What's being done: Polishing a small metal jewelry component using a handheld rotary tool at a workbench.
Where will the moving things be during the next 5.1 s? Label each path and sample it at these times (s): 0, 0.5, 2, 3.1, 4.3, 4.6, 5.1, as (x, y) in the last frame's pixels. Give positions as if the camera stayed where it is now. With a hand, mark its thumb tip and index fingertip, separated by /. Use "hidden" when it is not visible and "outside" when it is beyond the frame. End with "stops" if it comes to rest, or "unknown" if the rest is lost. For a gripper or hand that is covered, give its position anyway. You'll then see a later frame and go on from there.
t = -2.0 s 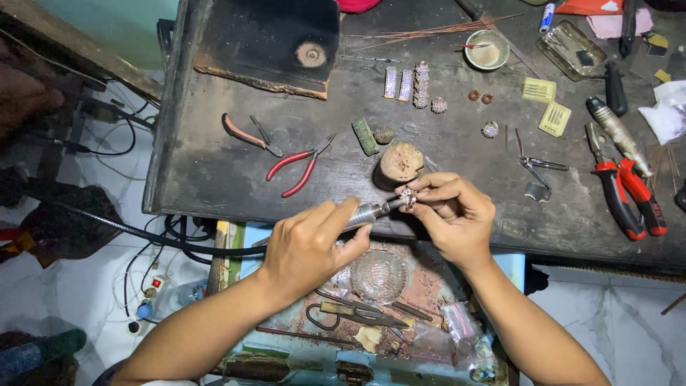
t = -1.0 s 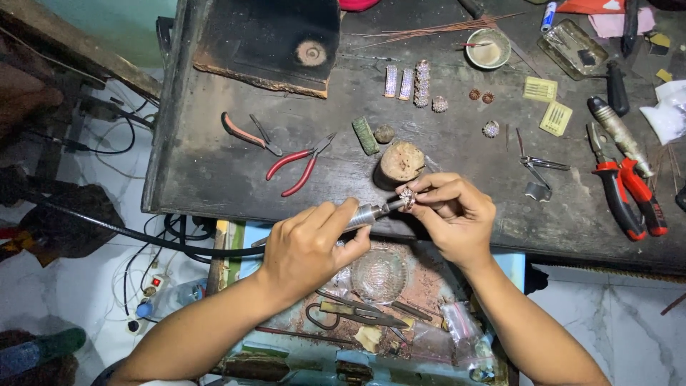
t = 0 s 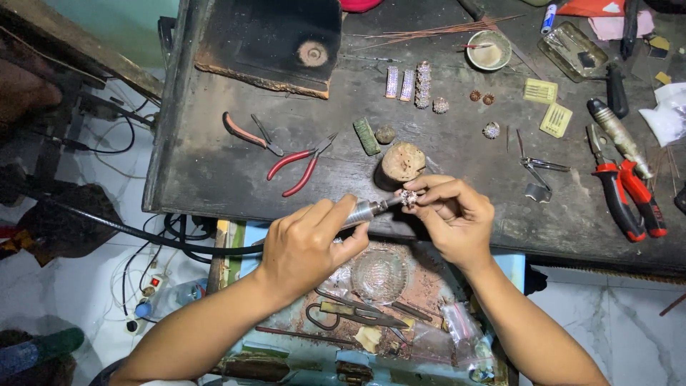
silver rotary tool handpiece: (361, 211) (355, 209) (355, 209) (350, 202) (364, 213) stops
right hand: (414, 202)/(425, 201) (416, 202)/(428, 197) (417, 201)/(429, 190) (405, 210)/(415, 182) (419, 202)/(431, 198) (414, 203)/(430, 206) (414, 204)/(431, 211)

